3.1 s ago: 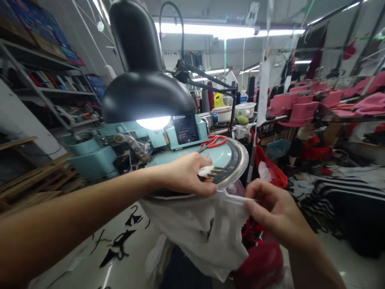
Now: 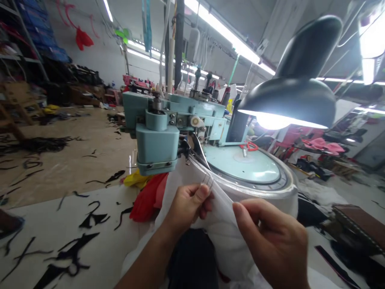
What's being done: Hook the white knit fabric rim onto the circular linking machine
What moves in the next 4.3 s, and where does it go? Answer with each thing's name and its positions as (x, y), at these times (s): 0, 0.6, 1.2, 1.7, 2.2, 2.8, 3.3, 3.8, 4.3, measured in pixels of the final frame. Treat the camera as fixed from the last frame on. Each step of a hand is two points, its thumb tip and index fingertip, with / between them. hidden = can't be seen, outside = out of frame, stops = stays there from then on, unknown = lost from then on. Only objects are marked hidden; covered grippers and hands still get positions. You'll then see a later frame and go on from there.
white knit fabric panel: (224, 221) (225, 223) (240, 228) (241, 231) (254, 236) (270, 237) stops
white three-pronged hand tool: (206, 184) (216, 184) (219, 187) (226, 190) (239, 199) (269, 211) (270, 219) (269, 210) (282, 214)
left hand: (209, 184)/(211, 199) (221, 185)/(217, 205) (225, 189)/(224, 205) (235, 189)/(228, 208) (245, 195)/(241, 213) (264, 196)/(267, 191) (262, 196)/(264, 192) (265, 197)/(269, 193) (278, 195)/(274, 194)
right hand: (236, 204)/(234, 215) (241, 201)/(246, 210) (263, 204)/(260, 208) (267, 226)/(268, 234) (277, 207)/(274, 211) (289, 206)/(278, 204) (293, 205)/(287, 201) (284, 207)/(278, 206) (291, 209)/(288, 209)

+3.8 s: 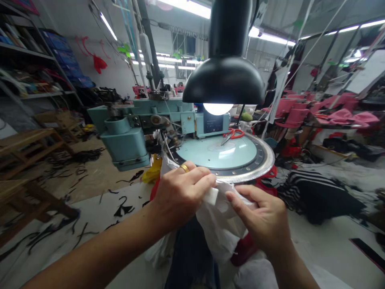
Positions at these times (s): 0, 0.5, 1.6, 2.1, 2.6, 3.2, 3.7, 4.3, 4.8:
white knit fabric panel: (217, 221) (225, 222) (218, 213) (217, 206) (209, 196) (218, 212) (217, 210) (221, 207) (227, 206)
white three-pronged hand tool: (214, 197) (224, 200) (228, 168) (222, 164) (222, 193) (226, 166) (230, 162) (238, 160) (242, 160)
left hand: (212, 185)/(216, 181) (223, 182)/(222, 182) (233, 178)/(226, 179) (231, 180)/(224, 176) (235, 192)/(232, 210) (239, 184)/(227, 180) (239, 177)/(227, 175) (243, 174)/(235, 173) (246, 172)/(237, 172)
right hand: (232, 193)/(231, 192) (250, 195)/(252, 196) (267, 193)/(267, 190) (249, 190)/(247, 185) (251, 188)/(248, 186) (256, 190)/(252, 190) (256, 185)/(255, 184) (259, 183)/(257, 181) (261, 179)/(258, 180)

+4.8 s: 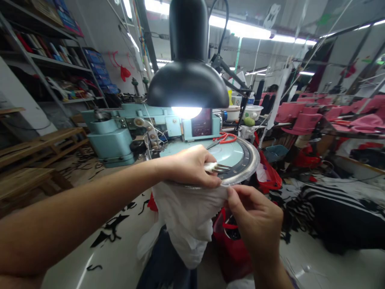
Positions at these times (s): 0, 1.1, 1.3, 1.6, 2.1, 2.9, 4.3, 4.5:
white knit fabric panel: (186, 215) (156, 206) (156, 202) (157, 203) (146, 209) (123, 208) (138, 195) (138, 198)
white three-pronged hand tool: (214, 168) (115, 197) (133, 195) (134, 190) (120, 191) (128, 191) (128, 204) (134, 203)
left hand: (215, 182)/(207, 180) (121, 196)/(131, 195) (138, 199)/(144, 198) (139, 190)/(148, 184) (133, 184)/(135, 180) (130, 187)/(138, 176) (141, 193)/(142, 187) (142, 185)/(149, 180)
right hand: (230, 191)/(227, 191) (172, 208)/(168, 208) (173, 207)/(175, 202) (171, 212)/(170, 212) (174, 211)/(177, 207) (153, 199)/(156, 198) (161, 192)/(164, 196) (164, 193)/(165, 196)

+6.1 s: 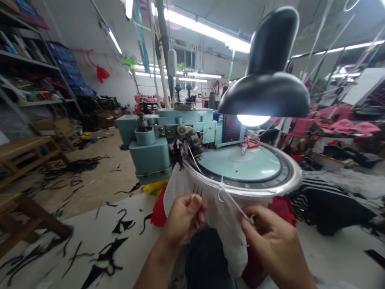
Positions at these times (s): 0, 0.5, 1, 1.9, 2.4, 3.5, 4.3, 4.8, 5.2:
white knit fabric panel: (214, 215) (230, 216) (234, 219) (229, 222) (231, 220) (206, 197) (205, 198) (198, 181) (195, 182)
white three-pronged hand tool: (196, 195) (217, 193) (223, 196) (217, 192) (219, 194) (227, 198) (237, 196) (246, 211) (250, 212)
left hand: (202, 190)/(206, 207) (226, 196)/(226, 215) (232, 196)/(230, 217) (223, 196)/(227, 213) (229, 196)/(229, 215) (238, 197)/(240, 217) (251, 195)/(250, 218) (247, 202)/(253, 194) (251, 196)/(252, 193)
right hand: (245, 217)/(247, 215) (250, 202)/(245, 206) (256, 220)/(252, 220) (241, 207)/(239, 200) (244, 198)/(244, 202) (263, 202)/(262, 202) (262, 198)/(260, 201) (263, 200)/(261, 201) (264, 203)/(263, 205)

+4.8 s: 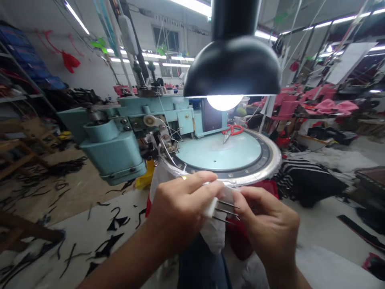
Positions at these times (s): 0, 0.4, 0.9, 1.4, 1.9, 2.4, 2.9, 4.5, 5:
white knit fabric panel: (165, 181) (161, 183) (155, 186) (151, 186) (154, 193) (154, 191) (154, 192) (205, 234) (205, 234)
white three-pronged hand tool: (215, 209) (220, 208) (219, 205) (220, 204) (224, 207) (227, 203) (225, 209) outside outside
white knit fabric panel: (322, 269) (322, 269) (322, 269) (322, 269) (322, 269) (322, 269) (322, 269) outside outside
left hand: (218, 198)/(223, 190) (221, 191)/(224, 188) (221, 190)/(226, 190) (222, 191)/(223, 189) (228, 188)/(231, 188) (229, 189)/(232, 188) (229, 191)/(229, 189) outside unknown
right hand: (236, 194)/(234, 195) (236, 196)/(236, 199) (235, 192)/(234, 193) (237, 191)/(235, 193) (236, 191)/(233, 191) (237, 190)/(231, 190) (233, 189)/(227, 193) outside outside

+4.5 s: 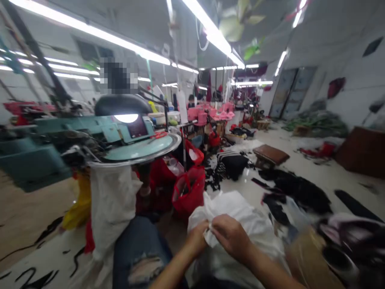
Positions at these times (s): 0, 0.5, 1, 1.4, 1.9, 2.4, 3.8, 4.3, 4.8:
white three-pronged hand tool: (206, 230) (162, 241) (116, 251) (114, 231) (142, 226) (133, 202) (116, 184) (125, 183) (122, 183)
white knit fabric panel: (232, 221) (189, 220) (210, 243) (178, 242) (157, 222) (155, 206) (139, 203) (126, 213) (124, 213)
right hand: (214, 236)/(212, 232) (259, 212)/(253, 199) unknown

